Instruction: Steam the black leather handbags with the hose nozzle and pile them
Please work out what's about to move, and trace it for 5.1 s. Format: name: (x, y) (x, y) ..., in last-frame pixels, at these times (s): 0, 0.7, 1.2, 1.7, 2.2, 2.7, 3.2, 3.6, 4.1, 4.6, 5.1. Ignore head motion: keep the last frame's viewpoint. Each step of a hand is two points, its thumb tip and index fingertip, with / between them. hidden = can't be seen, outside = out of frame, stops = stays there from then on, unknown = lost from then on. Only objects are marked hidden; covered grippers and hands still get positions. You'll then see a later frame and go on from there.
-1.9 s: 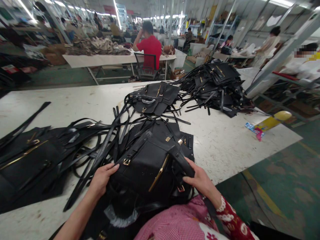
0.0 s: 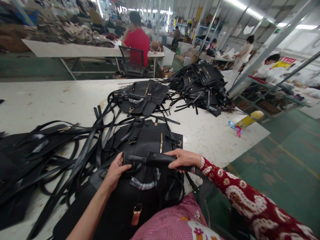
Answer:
black steam hose nozzle: (161, 159) (171, 148) (174, 161) (177, 174) (127, 173) (177, 157) (204, 169) (199, 175) (165, 179) (182, 173) (171, 173)
black leather handbag with gold zipper: (145, 159) (146, 160) (146, 160) (144, 161) (144, 160) (135, 159) (146, 164) (144, 154) stops
left hand: (132, 164)/(130, 151) (128, 170)/(123, 161) (126, 174)/(121, 166) (123, 175)/(119, 167) (123, 176)/(121, 168) (110, 150)/(107, 147) (156, 180)/(165, 171) (147, 165)/(152, 157) (146, 167)/(147, 165) (149, 170)/(151, 174) (151, 168)/(153, 170)
right hand: (170, 168)/(161, 160) (172, 158)/(169, 146) unknown

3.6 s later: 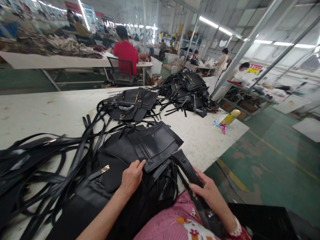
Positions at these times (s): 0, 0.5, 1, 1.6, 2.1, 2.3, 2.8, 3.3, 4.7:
black steam hose nozzle: (187, 168) (157, 177) (171, 168) (161, 170) (152, 159) (159, 157) (162, 167) (178, 161) (182, 166)
black leather handbag with gold zipper: (136, 157) (134, 156) (135, 156) (134, 156) (134, 156) (133, 157) (132, 157) (125, 162) (125, 164)
left hand: (139, 168)/(145, 160) (139, 169)/(140, 167) (141, 171)/(143, 175) (143, 169)/(145, 171) (144, 170)/(146, 174) (144, 170)/(145, 174) (140, 171)/(142, 175) (169, 183)/(169, 177) (170, 166)/(169, 165)
right hand: (190, 183)/(189, 166) (165, 192)/(159, 173) (175, 184)/(172, 165) (169, 184)/(163, 167) (157, 166)/(153, 156) (165, 166)/(160, 154) (169, 182)/(164, 164) (180, 171)/(179, 158) (184, 175)/(181, 163)

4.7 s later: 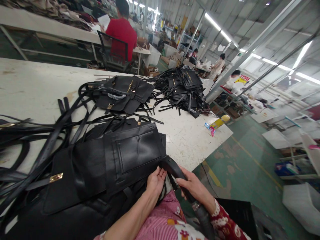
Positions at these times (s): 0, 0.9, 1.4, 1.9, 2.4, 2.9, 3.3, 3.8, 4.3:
black steam hose nozzle: (175, 170) (163, 133) (131, 151) (114, 139) (113, 148) (124, 142) (130, 161) (131, 154) (125, 164)
black leather handbag with gold zipper: (110, 163) (113, 171) (117, 174) (115, 176) (118, 178) (119, 180) (120, 182) (122, 183) (123, 186)
left hand: (160, 167)/(160, 166) (167, 190)/(172, 195) (107, 147)/(107, 143) (103, 151)/(102, 146) (105, 150)/(104, 145) (105, 154)/(102, 149) (105, 155)/(101, 150) (105, 164)/(108, 159) (106, 176)/(114, 167)
right hand: (177, 180)/(174, 166) (162, 137)/(162, 130) (135, 158)/(129, 148) (113, 145)/(112, 135) (113, 159)/(114, 143) (121, 151)/(124, 137) (131, 171)/(128, 154) (129, 168)/(132, 147) (130, 179)/(128, 161)

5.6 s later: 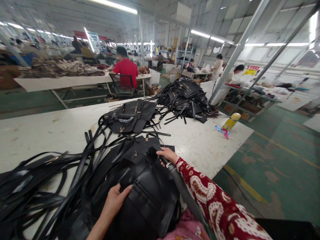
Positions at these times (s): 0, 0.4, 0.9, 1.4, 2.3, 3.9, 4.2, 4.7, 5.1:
black steam hose nozzle: (158, 155) (168, 162) (176, 153) (194, 163) (199, 178) (185, 170) (187, 171) (190, 177) (173, 164)
black leather handbag with gold zipper: (142, 195) (142, 196) (138, 190) (135, 184) (137, 186) (128, 120) stops
black leather handbag with back pocket: hidden hidden hidden hidden hidden hidden (134, 193) (150, 194) (148, 193)
right hand: (157, 153)/(157, 152) (167, 166)/(164, 158) (176, 160)/(176, 148) (194, 170)/(196, 159) (202, 184)/(200, 175) (190, 181)/(189, 168) (191, 183)/(191, 169) (196, 186)/(192, 175) (177, 172)/(174, 163)

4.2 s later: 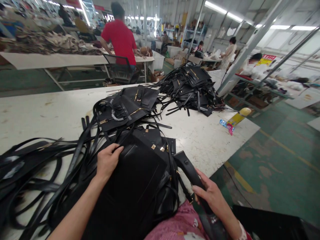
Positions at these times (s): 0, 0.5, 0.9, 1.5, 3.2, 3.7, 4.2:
black steam hose nozzle: (189, 171) (191, 177) (173, 162) (162, 136) (160, 144) (158, 146) (160, 143)
black leather handbag with back pocket: (129, 190) (146, 189) (144, 187) (145, 183) (143, 186) (142, 187) (131, 190)
left hand: (124, 147)/(123, 149) (143, 148)/(142, 148) (143, 147)/(141, 149) (146, 143)/(147, 146) (148, 144)/(151, 141) (146, 146)/(149, 146) (125, 154)/(127, 151)
right hand: (193, 186)/(193, 168) (198, 189)/(194, 174) (178, 171)/(174, 160) (162, 140)/(162, 135) (161, 147)/(160, 142) (159, 151)/(158, 143) (159, 150)/(160, 140)

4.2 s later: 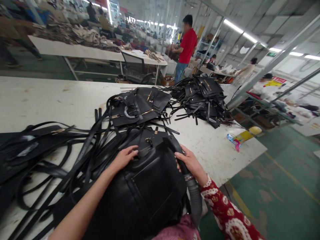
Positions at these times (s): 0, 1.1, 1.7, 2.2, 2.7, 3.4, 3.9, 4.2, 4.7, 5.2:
black steam hose nozzle: (175, 147) (118, 183) (127, 182) (175, 196) (158, 218) (154, 217) (176, 218) (168, 230) (171, 204) (158, 204)
black leather handbag with back pocket: (140, 190) (119, 227) (118, 232) (125, 181) (130, 178) (131, 180) (129, 188) (129, 186) (128, 185) (126, 183)
left hand: (138, 152)/(138, 149) (112, 194)/(118, 186) (121, 196)/(124, 191) (108, 168)/(107, 167) (112, 170)/(109, 174) (113, 171)/(107, 173) (141, 216)/(145, 210) (141, 213)/(144, 215) (140, 202)/(141, 203) (136, 195)/(138, 196)
right hand: (175, 154)/(175, 144) (121, 199)/(119, 174) (129, 203)/(129, 174) (182, 217)/(175, 187) outside/(157, 206) outside/(156, 206) outside/(176, 209) outside/(168, 222) (181, 234)/(171, 197) (165, 231)/(161, 196)

